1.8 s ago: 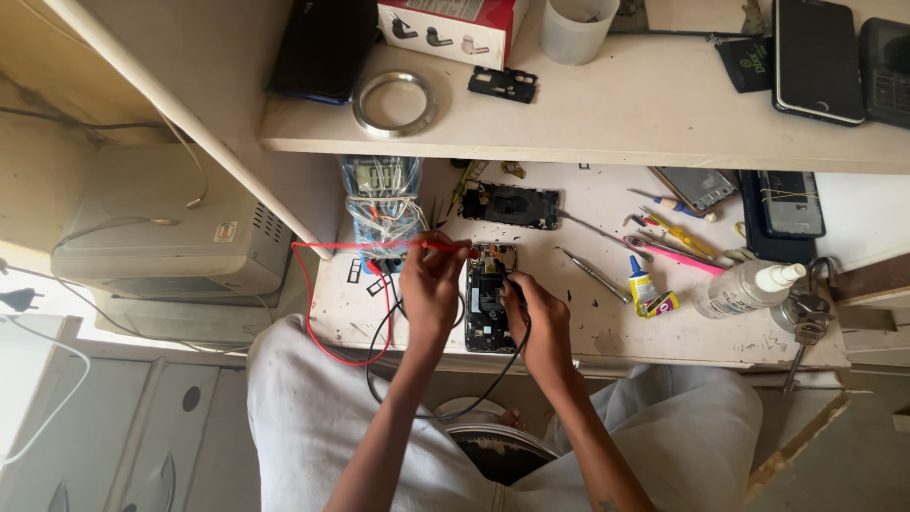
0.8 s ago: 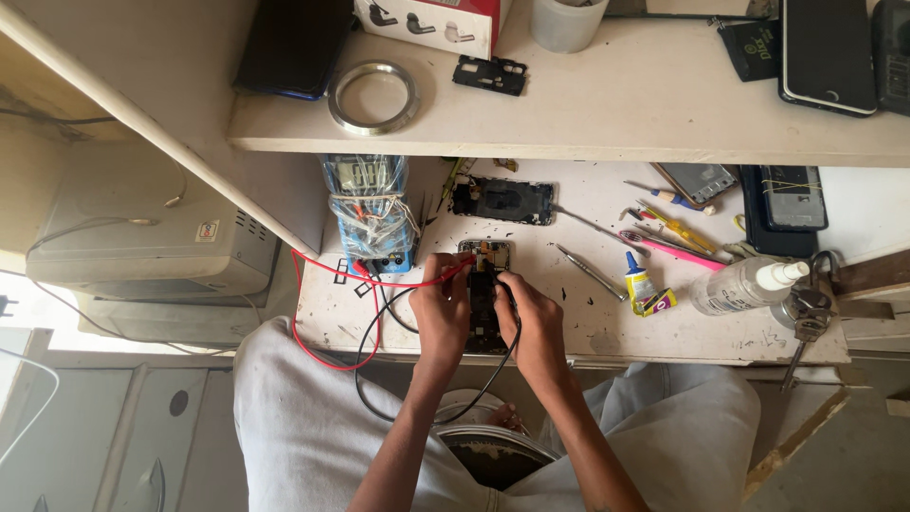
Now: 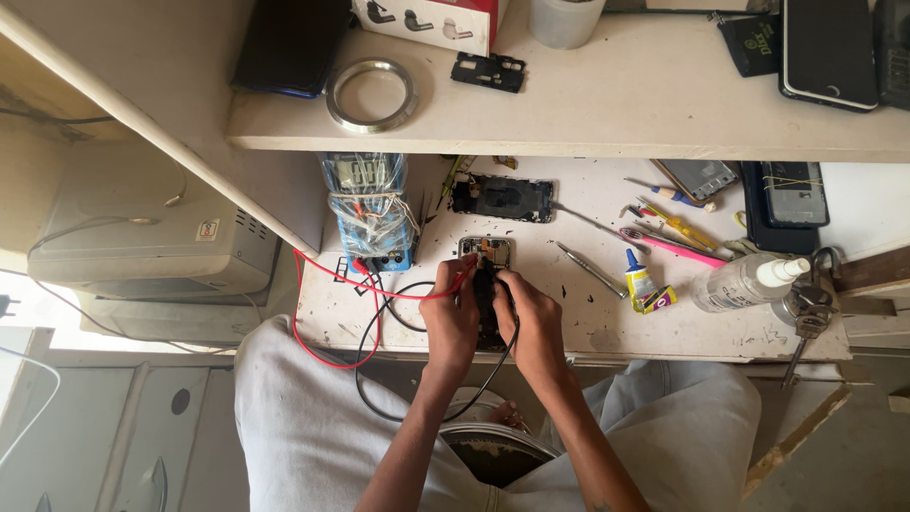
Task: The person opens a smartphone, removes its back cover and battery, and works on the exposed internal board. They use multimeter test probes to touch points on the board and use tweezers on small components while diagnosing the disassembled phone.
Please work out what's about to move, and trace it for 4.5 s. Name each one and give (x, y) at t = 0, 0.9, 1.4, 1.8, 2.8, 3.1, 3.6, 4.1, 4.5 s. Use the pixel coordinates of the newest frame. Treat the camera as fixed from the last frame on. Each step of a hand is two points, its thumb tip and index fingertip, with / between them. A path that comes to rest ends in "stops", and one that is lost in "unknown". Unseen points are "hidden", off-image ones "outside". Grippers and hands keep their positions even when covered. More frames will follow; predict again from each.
red multimeter test probe: (461, 282) (460, 282) (451, 276) (452, 279) (455, 282) (456, 284) (455, 281) (439, 284) (432, 286)
black multimeter test probe: (505, 292) (507, 289) (520, 263) (524, 281) stops
left hand: (467, 273)/(467, 260) (467, 282)/(461, 277) (460, 276)/(449, 265) (461, 278)/(455, 268) (463, 282)/(460, 270) (464, 281)/(460, 267) (465, 282)/(460, 269) (451, 283)/(447, 275) (442, 284)/(437, 277)
right hand: (499, 289)/(498, 273) (497, 287)/(499, 276) (544, 264)/(533, 268) (512, 277)/(513, 272) (507, 275)/(509, 272) stops

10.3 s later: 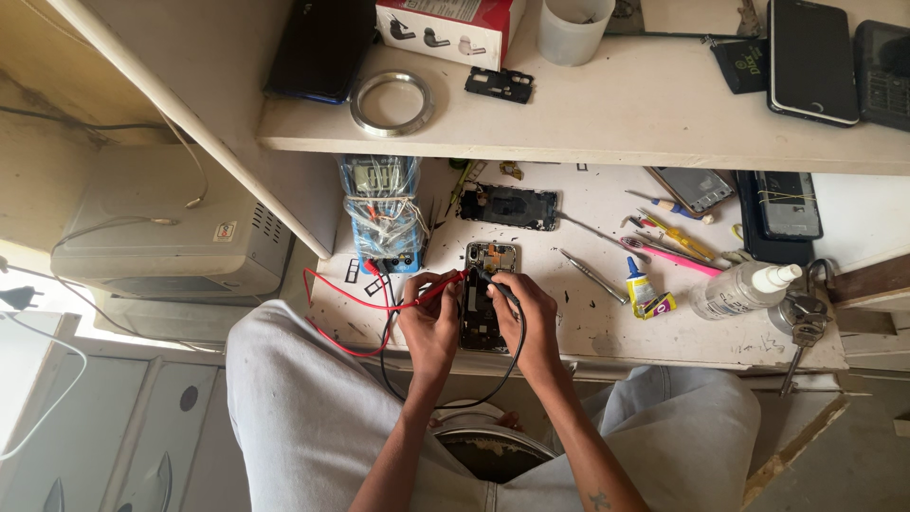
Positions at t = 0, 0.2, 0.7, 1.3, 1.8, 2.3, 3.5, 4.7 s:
red multimeter test probe: (439, 287) (439, 287) (440, 286) (439, 285) (441, 285) (439, 286) (440, 291) (461, 311)
black multimeter test probe: (502, 289) (502, 289) (503, 289) (501, 288) (501, 290) (512, 288) (541, 277) (557, 290)
left hand: (451, 284)/(445, 278) (450, 284)/(444, 278) (450, 284)/(445, 278) (450, 284)/(444, 278) (452, 284)/(443, 278) (449, 284)/(442, 277) (452, 287)/(446, 280) (466, 306)/(463, 297)
right hand: (489, 288)/(495, 277) (489, 287)/(495, 276) (490, 288)/(496, 277) (488, 288)/(496, 277) (488, 288)/(496, 277) (496, 282)/(496, 278) (531, 275)/(528, 271) (557, 289)/(545, 278)

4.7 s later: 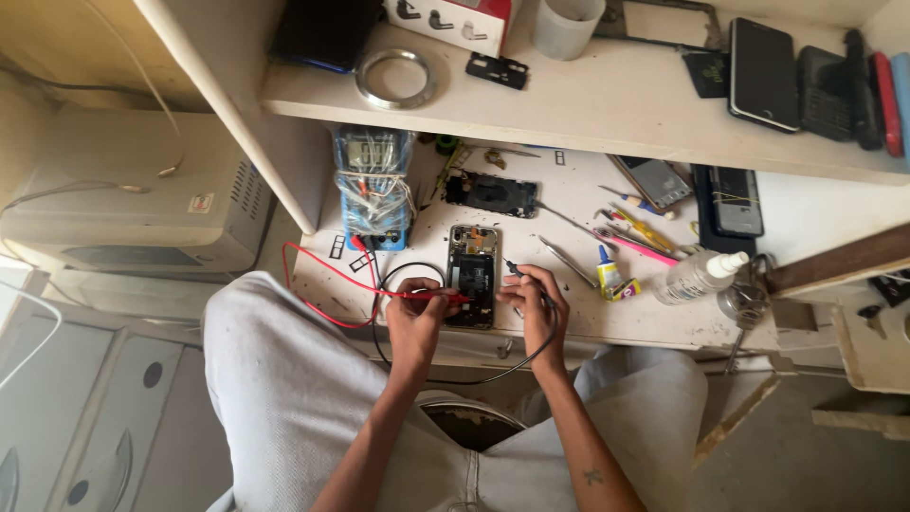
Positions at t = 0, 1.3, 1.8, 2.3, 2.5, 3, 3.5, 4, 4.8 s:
red multimeter test probe: (437, 297) (443, 283) (440, 283) (440, 289) (435, 291) (431, 293) (449, 293) (453, 292) (458, 294)
black multimeter test probe: (529, 280) (513, 294) (516, 293) (512, 297) (511, 299) (503, 301) (484, 298) stops
left hand: (442, 293)/(439, 284) (456, 280)/(451, 273) (451, 282)/(448, 277) (446, 290)/(441, 284) (444, 292)/(440, 287) (440, 292)/(441, 283) (456, 295)/(455, 273) (460, 299)/(462, 278) (464, 299)/(466, 281)
right hand: (529, 279)/(518, 269) (508, 297)/(510, 272) (508, 295)/(513, 280) (505, 302)/(512, 286) (505, 303)/(509, 287) (498, 306)/(507, 287) (476, 295)/(482, 276) stops

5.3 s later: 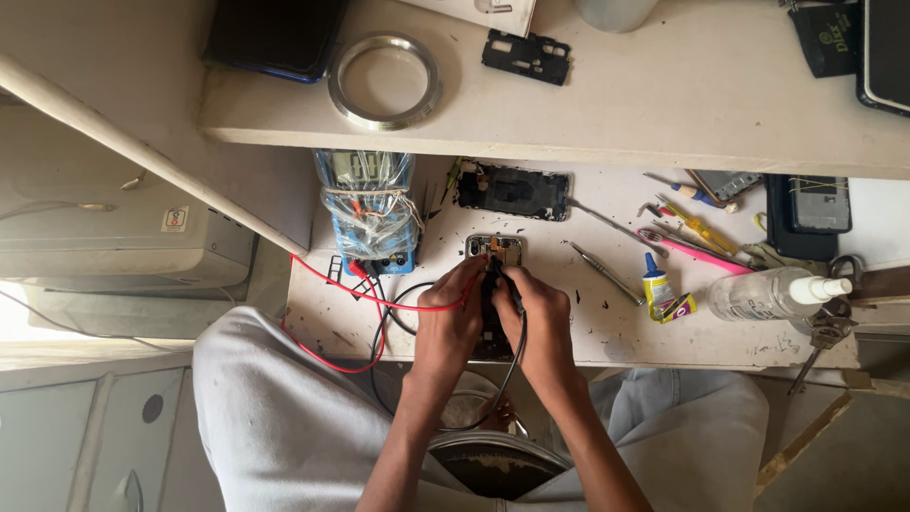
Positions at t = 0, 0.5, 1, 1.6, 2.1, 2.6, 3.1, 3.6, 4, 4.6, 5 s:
red multimeter test probe: (471, 283) (471, 286) (472, 288) (472, 286) (471, 287) (440, 289) (365, 219) (332, 268) (333, 290) (378, 304) (406, 313)
black multimeter test probe: (510, 287) (513, 288) (513, 287) (510, 288) (509, 289) (516, 283) (464, 323) (456, 328) (453, 325) (450, 322) (458, 297)
left hand: (478, 277)/(481, 256) (477, 282)/(480, 261) (478, 283)/(481, 261) (477, 283)/(481, 263) (476, 282)/(480, 262) (439, 268)/(445, 266) (390, 205)/(369, 209) (395, 198)/(386, 204) (392, 204)/(378, 218) (386, 193)/(372, 202) (444, 298)/(438, 301)
right hand: (498, 286)/(501, 271) (499, 287)/(505, 274) (498, 286)/(504, 273) (497, 285)/(501, 273) (495, 284)/(499, 272) (506, 281)/(506, 259) (462, 346)/(457, 331) (453, 353)/(447, 336) (452, 351)/(446, 335) (450, 347)/(444, 334) (470, 338)/(455, 294)

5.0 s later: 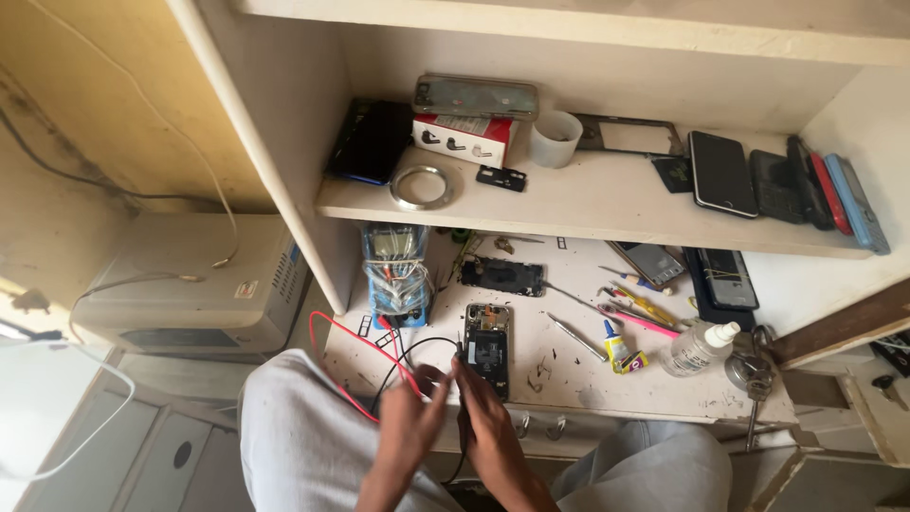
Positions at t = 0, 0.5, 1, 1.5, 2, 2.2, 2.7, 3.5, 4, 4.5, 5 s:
red multimeter test probe: (415, 387) (364, 338) hidden hidden hidden hidden hidden hidden hidden hidden hidden
black multimeter test probe: (461, 370) (367, 323) (235, 320) hidden hidden hidden hidden hidden hidden hidden hidden
left hand: (448, 372)/(443, 378) (378, 326)/(390, 320) (247, 323)/(230, 345) (259, 478)/(248, 495) (221, 403)/(217, 408) (303, 369)/(312, 355) (445, 376)/(442, 365) (479, 383)/(469, 375) (484, 358)/(466, 361) (493, 349)/(472, 351) (478, 353)/(475, 362)
right hand: (471, 413)/(458, 364) (469, 395)/(474, 349) (452, 392)/(448, 357) (443, 403)/(440, 373) (475, 380)/(470, 373) (521, 366)/(521, 360) (480, 398)/(505, 360) (487, 409)/(512, 373) (493, 408)/(513, 365) (496, 408)/(516, 368) (560, 319)/(562, 314)

